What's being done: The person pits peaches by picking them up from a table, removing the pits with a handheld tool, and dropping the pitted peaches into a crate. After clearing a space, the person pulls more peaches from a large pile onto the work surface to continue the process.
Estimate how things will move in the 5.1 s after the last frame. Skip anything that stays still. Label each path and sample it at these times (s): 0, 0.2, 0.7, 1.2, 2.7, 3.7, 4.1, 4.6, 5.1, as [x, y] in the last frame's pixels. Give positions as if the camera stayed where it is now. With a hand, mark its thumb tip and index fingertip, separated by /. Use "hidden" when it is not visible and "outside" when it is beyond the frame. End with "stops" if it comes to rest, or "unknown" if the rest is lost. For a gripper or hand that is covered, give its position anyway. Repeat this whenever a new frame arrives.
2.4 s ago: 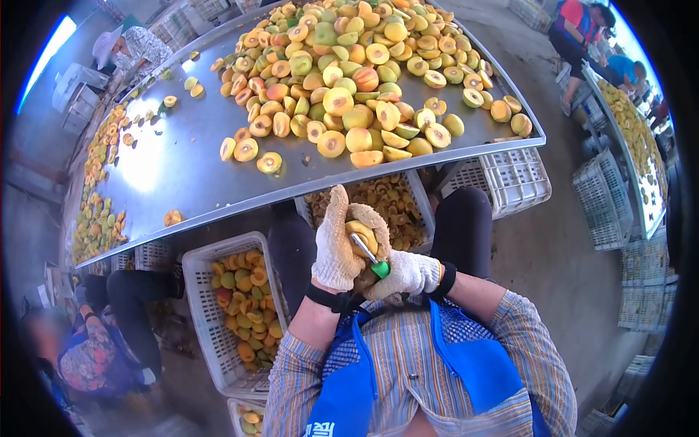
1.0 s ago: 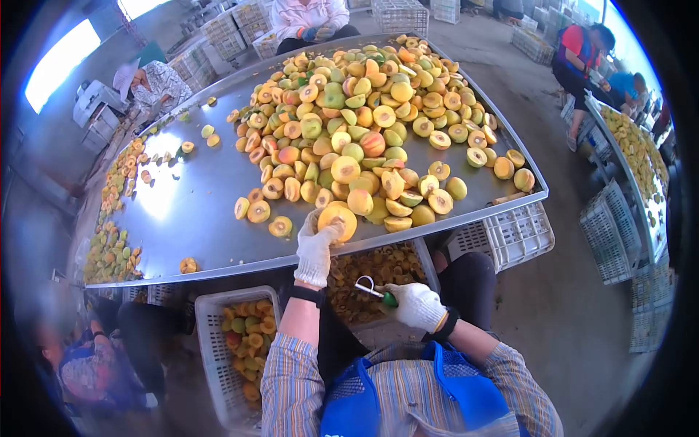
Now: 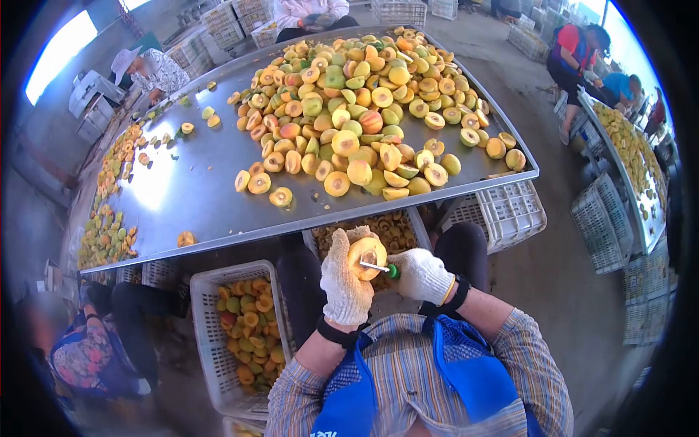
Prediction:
green-handled pitting tool: [382, 269] [381, 278] [375, 296] [381, 257] [383, 267] [384, 277] [386, 276] [391, 278] [390, 286]
large orange-yellow peach half: [367, 258] [369, 261] [367, 276] hidden hidden hidden hidden hidden hidden
yellow peach half: [336, 184] [336, 184] [336, 184] [336, 184] [367, 257] [360, 272] [366, 274] [372, 279] [373, 277]
left hand: [332, 236]/[360, 232] [339, 229]/[368, 237] [356, 242]/[378, 269] [263, 246]/[248, 240] [340, 239]/[365, 235] [334, 238]/[373, 252] [343, 240]/[381, 254] [360, 239]/[388, 264] [380, 240]/[392, 265]
right hand: [386, 282]/[385, 270] [378, 294]/[384, 287] [373, 331]/[362, 329] [390, 269]/[389, 256] [386, 276]/[385, 267] [401, 278]/[392, 273] [404, 278]/[397, 273] [413, 279]/[404, 275] [393, 298]/[401, 296]

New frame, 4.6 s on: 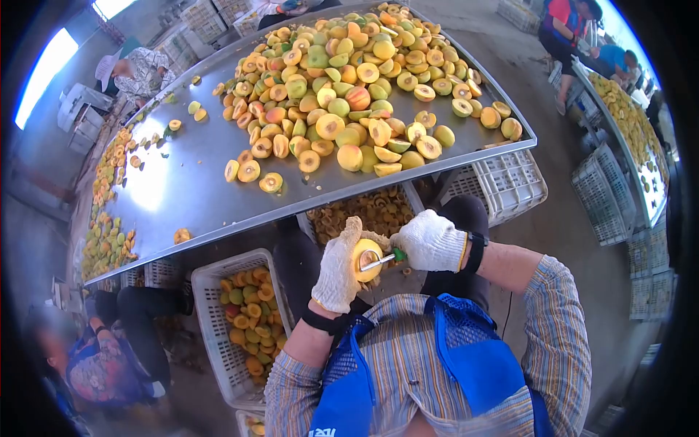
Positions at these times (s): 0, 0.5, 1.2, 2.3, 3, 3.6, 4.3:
green-handled pitting tool: [388, 258] [387, 265] [374, 278] [381, 226] [383, 237] [383, 252] [380, 263]
round yellow peach half: [349, 157] [349, 157] [349, 157] [336, 152] [359, 224] [368, 241] [317, 243]
left hand: [350, 219]/[382, 243] [370, 218]/[386, 244] [312, 215]/[364, 252] [336, 150]/[331, 137] [334, 222]/[353, 198] [329, 216]/[366, 217] [278, 215]/[309, 223]
right hand: [410, 257]/[401, 254] [391, 278]/[400, 276] [374, 306]/[366, 300] [385, 243]/[382, 225] [387, 251]/[386, 226] [385, 263]/[391, 259] [379, 298]/[367, 294]

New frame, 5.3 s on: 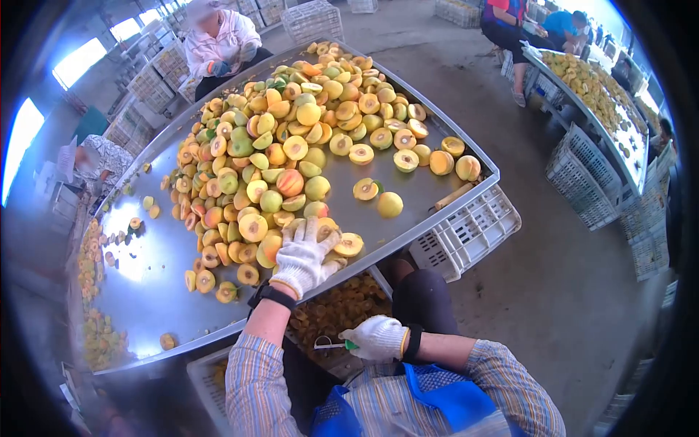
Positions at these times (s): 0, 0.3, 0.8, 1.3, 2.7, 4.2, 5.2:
green-handled pitting tool: [339, 345] [345, 347] [342, 347] [338, 337] [329, 373] [329, 352] [327, 364]
orange-yellow peach half: [348, 245] [343, 249] [304, 275] [253, 306] [299, 376] hidden hidden
golden peach half: hidden hidden hidden hidden [233, 314] [243, 276] [294, 371]
pale green peach half: [389, 204] [389, 204] [365, 223] [325, 255] stops
left hand: [340, 264]/[336, 236] [312, 272]/[306, 258] [363, 228]/[370, 218] [215, 302]/[249, 286] [245, 363]/[289, 363] [240, 268]/[236, 270] [250, 363]/[287, 348]
right hand: [352, 348]/[352, 341] [358, 349]/[356, 341] [355, 351]/[353, 345] [346, 351]/[346, 338] [328, 394]/[326, 378] [341, 362]/[330, 343] [338, 370]/[327, 353]

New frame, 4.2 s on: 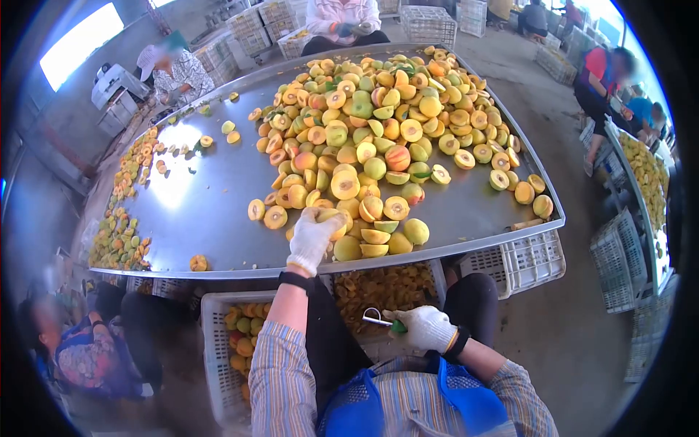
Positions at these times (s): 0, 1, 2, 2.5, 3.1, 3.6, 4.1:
green-handled pitting tool: [387, 323] [390, 332] [391, 340] [383, 348] [398, 307] [388, 318] [385, 316]
golden peach half: [332, 223] [368, 327] [378, 336] [373, 342] hidden hidden hidden
yellow-green peach half: hidden [340, 230] [340, 230] [340, 230] [340, 230] [343, 216] [349, 302]
left hand: [339, 213]/[326, 215] [329, 305]/[371, 301] [353, 306]/[390, 318] [346, 302]/[380, 332] [270, 307]/[256, 303] [350, 223]/[330, 203] [322, 278]/[357, 273]
right hand: [396, 335]/[389, 315] [398, 341]/[395, 321] [392, 354]/[393, 339] [376, 376]/[367, 359] [409, 317]/[414, 312] [400, 323]/[399, 310] [384, 329]/[381, 309]

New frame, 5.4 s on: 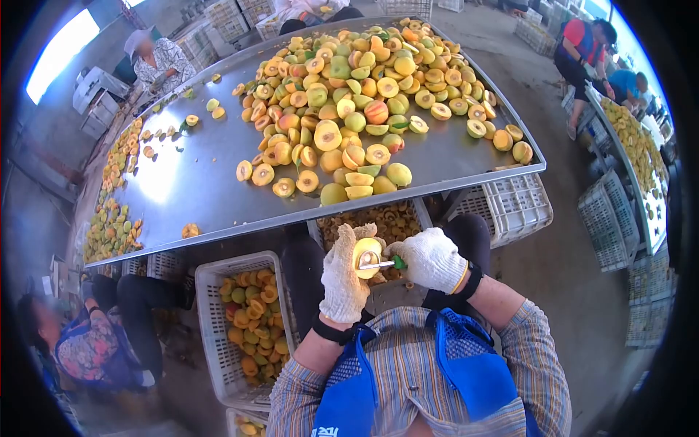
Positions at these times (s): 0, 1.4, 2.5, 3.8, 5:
green-handled pitting tool: [388, 263] [386, 268] [383, 289] [386, 253] [379, 261]
yellow-green peach half: [366, 258] [370, 257] [381, 264] hidden hidden
left hand: [340, 229]/[370, 231] [339, 235]/[366, 228] [340, 224]/[375, 271] [262, 248]/[248, 241] [335, 194]/[313, 185]
right hand: [404, 266]/[393, 254] [392, 277]/[388, 260] [377, 317]/[372, 312] [395, 264]/[398, 258] [388, 272]/[383, 260]

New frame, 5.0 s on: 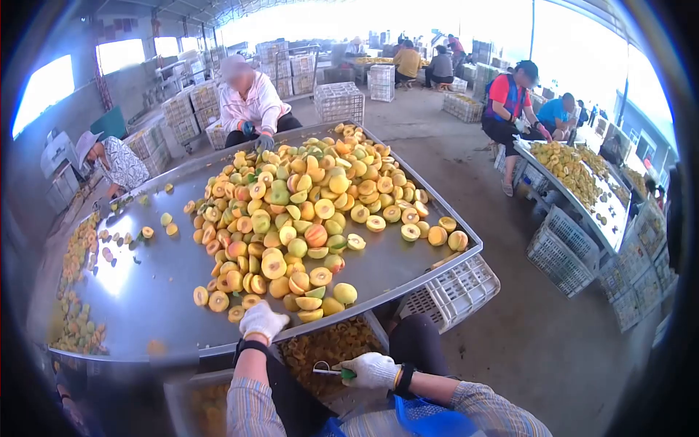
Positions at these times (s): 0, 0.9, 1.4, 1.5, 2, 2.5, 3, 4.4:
green-handled pitting tool: [336, 373] [338, 374] [346, 381] [347, 385] [345, 396] [348, 361] [346, 365] [346, 380]
greenish peach half: hidden [314, 367] [328, 377] [329, 379] [334, 390] hidden hidden hidden
yellow peach half: [310, 315] [310, 315] [310, 315] [310, 315] [310, 315] [310, 315] [311, 308] [333, 368]
left hand: [287, 318]/[266, 311] [289, 357]/[305, 343] [293, 359]/[321, 353] [299, 358]/[326, 357] [321, 356]/[340, 370] [229, 382]/[217, 380] [319, 308]/[299, 315] [300, 345]/[332, 350]
right hand: [346, 381]/[340, 370] [338, 385]/[339, 366] [350, 386]/[346, 378] [348, 394]/[346, 387] [342, 406]/[343, 396] [350, 380]/[356, 373] [351, 377]/[346, 362] [349, 391]/[357, 384]

